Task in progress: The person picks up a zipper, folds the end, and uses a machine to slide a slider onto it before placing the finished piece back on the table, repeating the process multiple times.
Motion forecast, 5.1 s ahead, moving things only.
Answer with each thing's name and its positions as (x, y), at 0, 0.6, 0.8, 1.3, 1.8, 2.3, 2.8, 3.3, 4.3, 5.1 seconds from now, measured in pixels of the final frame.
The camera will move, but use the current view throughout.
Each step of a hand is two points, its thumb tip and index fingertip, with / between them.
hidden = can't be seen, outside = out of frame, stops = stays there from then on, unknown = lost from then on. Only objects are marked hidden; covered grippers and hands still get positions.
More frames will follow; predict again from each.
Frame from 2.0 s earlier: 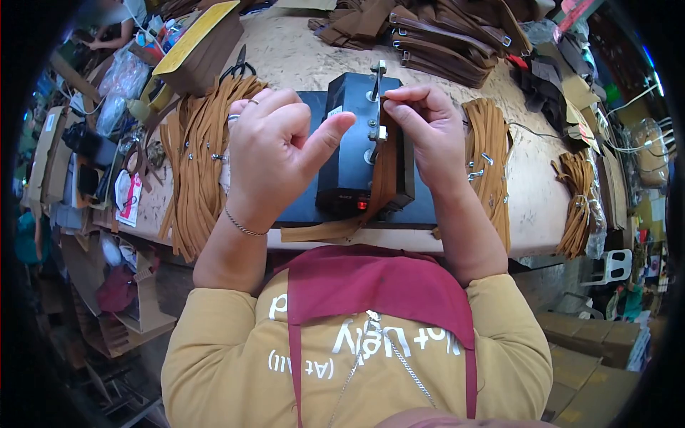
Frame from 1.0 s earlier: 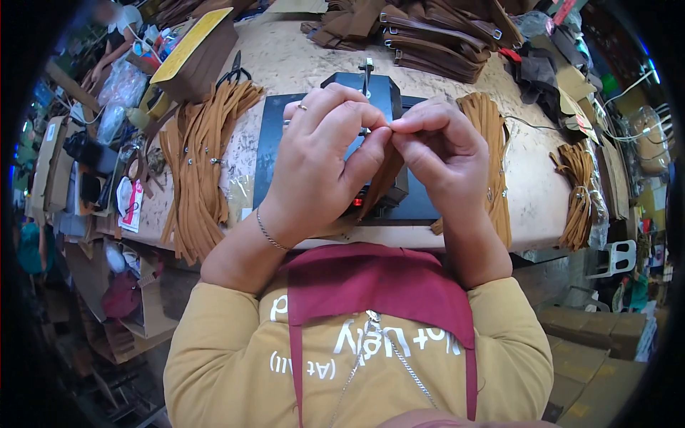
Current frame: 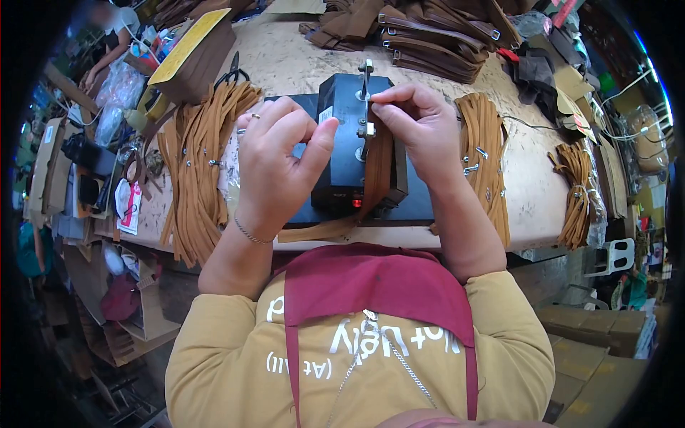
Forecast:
tan-brown zipper: (375, 193) (376, 195) (380, 197) (381, 202) (380, 202) (397, 185) (380, 203) (381, 205) (486, 165) hidden
left hand: (331, 124)/(305, 144) (333, 125)/(309, 143) (341, 130)/(320, 140) (351, 139)/(333, 142) (378, 138)/(378, 126) (381, 163)/(374, 163) (380, 155)/(373, 149) (384, 159)/(382, 150) (207, 184)/(193, 187) (204, 179)/(191, 183)
right hand: (380, 107)/(376, 100) (401, 110)/(399, 100) (423, 119)/(422, 107) (429, 128)/(430, 117) (428, 138)/(430, 125) (425, 143)/(430, 130) (410, 156)/(411, 144) (396, 177)/(413, 116) (484, 117)/(487, 117) (455, 183)/(459, 174)

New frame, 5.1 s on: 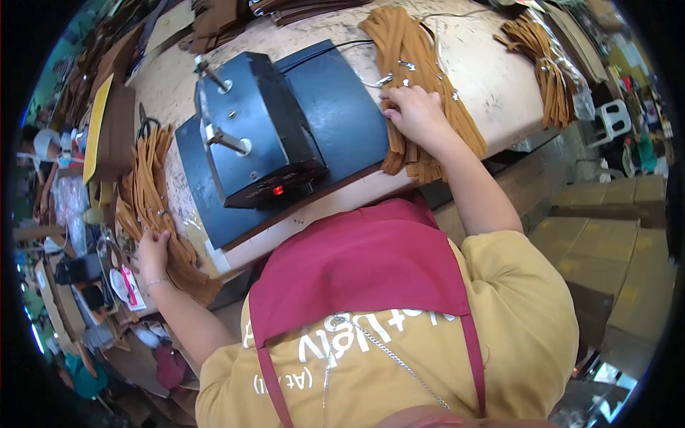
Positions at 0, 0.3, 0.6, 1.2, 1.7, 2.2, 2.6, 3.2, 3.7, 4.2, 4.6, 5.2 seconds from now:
tan-brown zipper: hidden hidden hidden hidden hidden hidden (170, 267) (253, 235) (265, 250) (250, 239) (248, 259) (253, 232)
left hand: (166, 232)/(158, 242) (164, 233)/(157, 242) (164, 233)/(156, 243) (165, 236)/(157, 245) (164, 236)/(156, 245) (151, 230)/(147, 236) (166, 231)/(160, 226) (184, 264)/(181, 256) (249, 227)/(235, 218) (235, 190)/(223, 181) (235, 200)/(223, 198) (222, 182)/(226, 181)
right hand: (389, 110)/(390, 99) (401, 122)/(398, 113) (425, 117)/(422, 93) (444, 185)/(450, 168) (449, 181)/(449, 168) (454, 149)/(457, 139) (417, 171)/(412, 150) (327, 223)/(335, 210) (256, 212)/(229, 193) (250, 161)/(238, 154) (249, 186)/(243, 168) (256, 162)/(233, 161)

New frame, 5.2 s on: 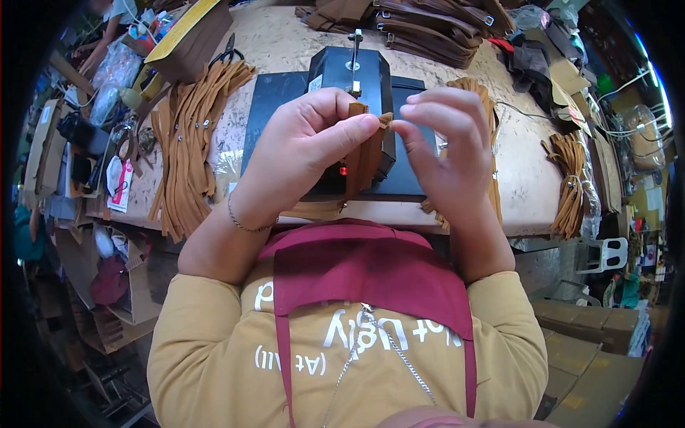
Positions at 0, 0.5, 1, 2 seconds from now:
tan-brown zipper: (361, 177) (372, 170) (354, 171) (333, 143)
left hand: (368, 123)/(365, 126) (373, 141)/(370, 131) (363, 133)/(372, 115) (344, 69)/(346, 61)
right hand: (399, 128)/(401, 115) (395, 134)/(396, 122) (384, 133)/(387, 128) (373, 142)/(373, 154)

